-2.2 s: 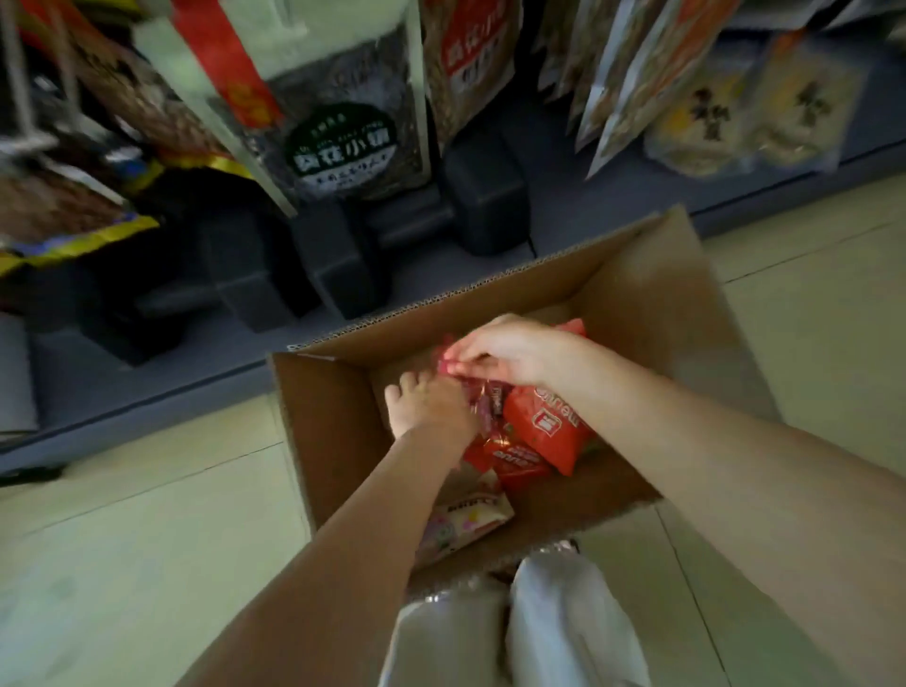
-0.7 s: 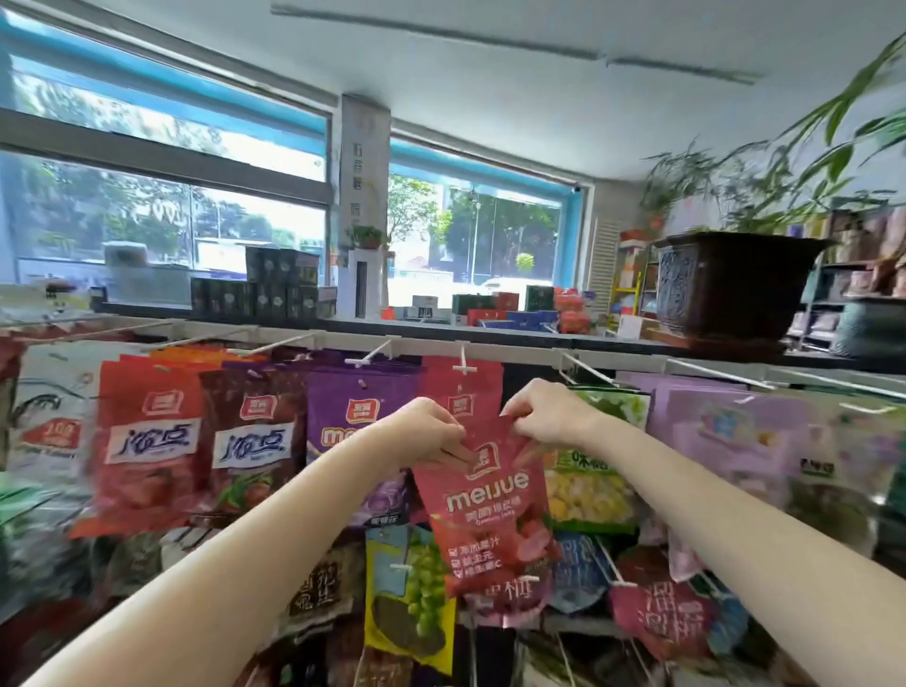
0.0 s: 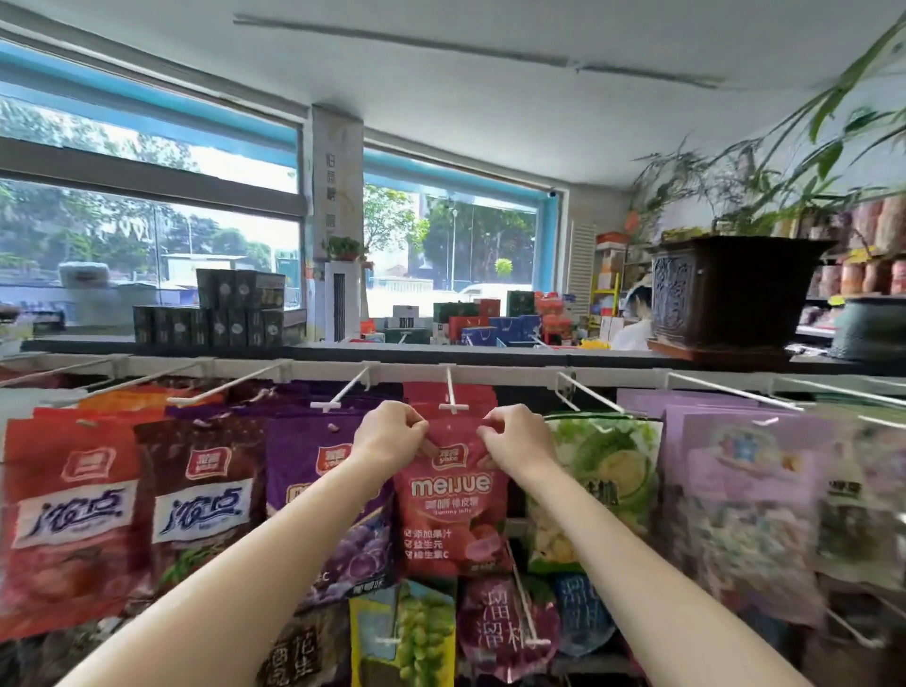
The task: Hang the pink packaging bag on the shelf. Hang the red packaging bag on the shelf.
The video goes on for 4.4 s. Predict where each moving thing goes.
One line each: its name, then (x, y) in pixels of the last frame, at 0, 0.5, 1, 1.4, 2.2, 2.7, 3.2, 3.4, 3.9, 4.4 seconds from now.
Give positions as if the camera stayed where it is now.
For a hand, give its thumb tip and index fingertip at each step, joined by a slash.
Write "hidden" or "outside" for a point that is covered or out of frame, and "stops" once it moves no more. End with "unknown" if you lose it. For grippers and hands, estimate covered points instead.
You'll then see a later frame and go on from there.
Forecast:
red Meijue gummy bag: outside outside outside outside outside outside (455, 644) (410, 644) (250, 613) (393, 582)
left hand: (424, 421)/(436, 435) (444, 545)/(451, 481) outside outside outside outside (461, 546)/(459, 547) (411, 535)/(418, 534) (255, 508)/(238, 519) (381, 477)/(381, 481)
right hand: (480, 424)/(474, 429) (539, 477)/(519, 430) outside outside outside outside (533, 565)/(519, 559) (444, 530)/(437, 505) (275, 529)/(288, 523) (387, 477)/(403, 494)

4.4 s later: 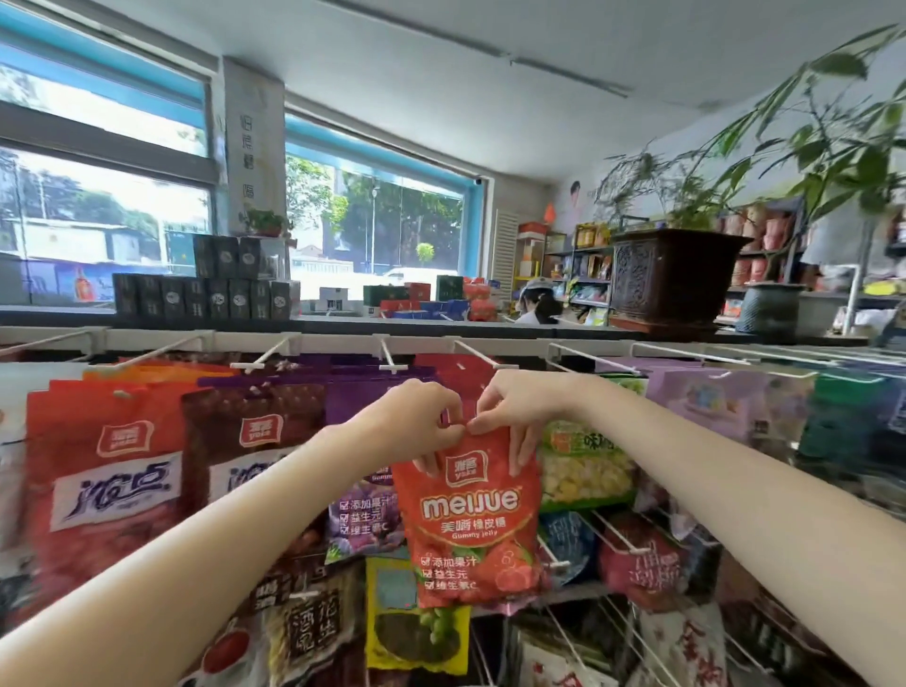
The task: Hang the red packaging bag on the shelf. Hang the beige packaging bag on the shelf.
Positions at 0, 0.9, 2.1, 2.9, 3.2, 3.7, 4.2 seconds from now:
red Meijue gummy bag: (470, 517) (497, 456) hidden hidden hidden (477, 457) (477, 457)
beige lollipop bag: outside outside outside outside outside outside (783, 446)
left hand: (464, 425)/(459, 430) (481, 367)/(468, 383) outside outside outside outside/(527, 625) (674, 472)/(697, 513)
right hand: (467, 426)/(477, 441) (500, 374)/(507, 388) outside outside outside (659, 650)/(653, 667) (843, 377)/(857, 375)

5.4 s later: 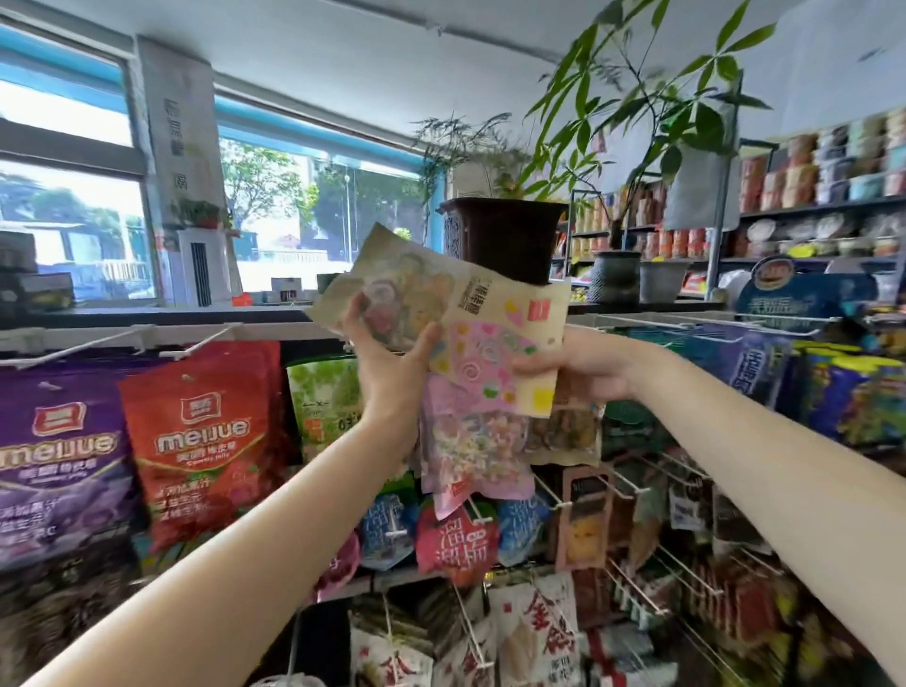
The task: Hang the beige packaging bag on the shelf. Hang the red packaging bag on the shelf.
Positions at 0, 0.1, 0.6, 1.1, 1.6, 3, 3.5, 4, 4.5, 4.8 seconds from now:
beige lollipop bag: (446, 319) (474, 284) (591, 448) (598, 513) (598, 412) (584, 397) stops
left hand: (440, 322)/(368, 282) (465, 366)/(412, 307) (563, 342)/(546, 316) (583, 432)/(575, 439) (576, 343)/(572, 352) (480, 602)/(496, 569) outside outside outside outside
right hand: (512, 364)/(496, 354) (540, 311)/(534, 298) (609, 363)/(604, 363) (622, 456)/(633, 459) (609, 343)/(610, 346) (538, 561)/(552, 544) outside outside outside outside

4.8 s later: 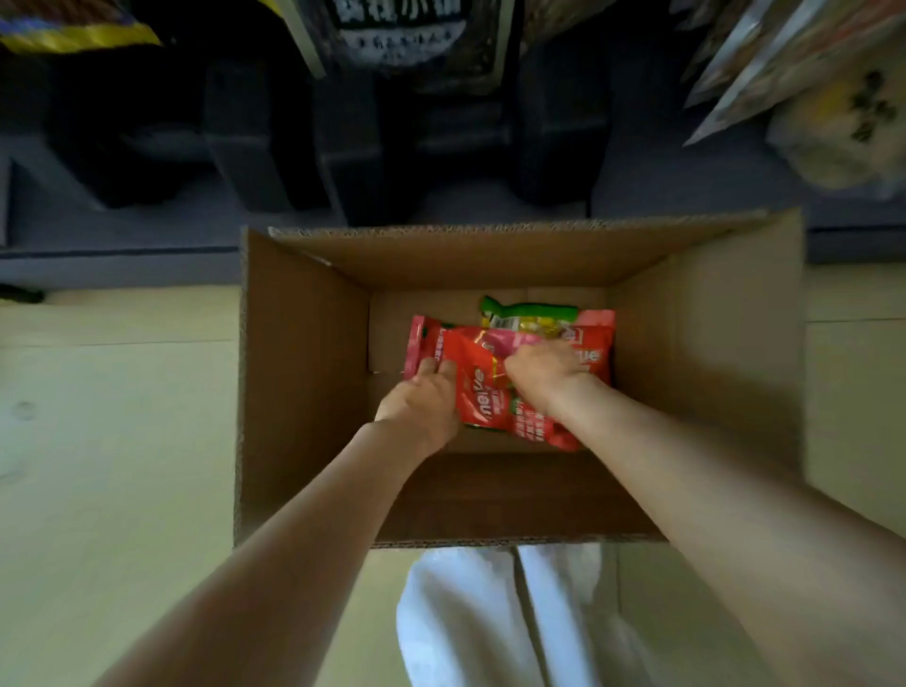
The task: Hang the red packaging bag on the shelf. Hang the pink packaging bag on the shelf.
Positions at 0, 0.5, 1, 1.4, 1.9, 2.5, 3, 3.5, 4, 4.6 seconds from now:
pink Meijue gummy bag: (432, 346) (432, 346) (432, 346) (432, 346) (432, 346) (432, 346) (432, 346) (432, 346) (432, 346) (475, 366)

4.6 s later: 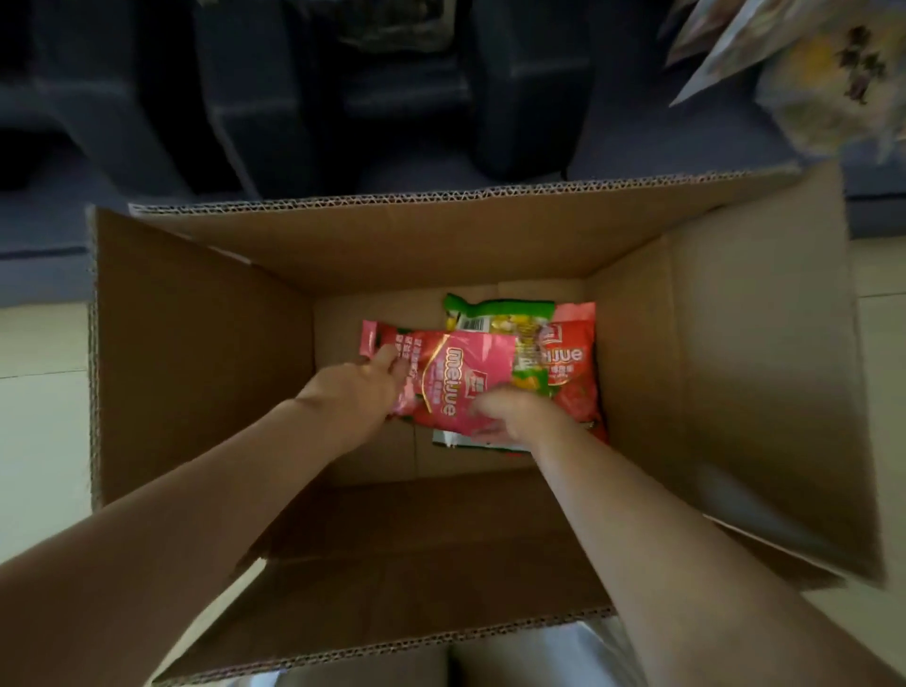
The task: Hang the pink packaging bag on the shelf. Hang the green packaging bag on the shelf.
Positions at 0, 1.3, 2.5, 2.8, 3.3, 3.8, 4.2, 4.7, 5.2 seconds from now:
green durian candy bag: (517, 347) (517, 347) (517, 347) (517, 347) (517, 347) (517, 347) (517, 347) (517, 347) (497, 376)

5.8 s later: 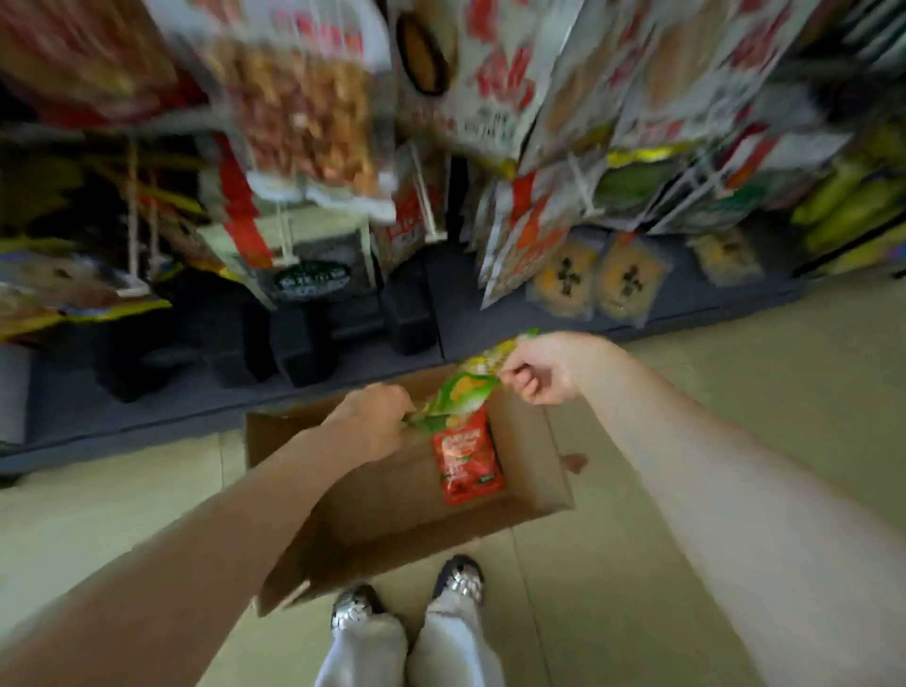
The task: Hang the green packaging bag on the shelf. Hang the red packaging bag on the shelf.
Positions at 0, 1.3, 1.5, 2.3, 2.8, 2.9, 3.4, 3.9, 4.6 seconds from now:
red Meijue gummy bag: (467, 456) (467, 456) (467, 456) (467, 456) (467, 456) (467, 456) (467, 456) (425, 432) hidden

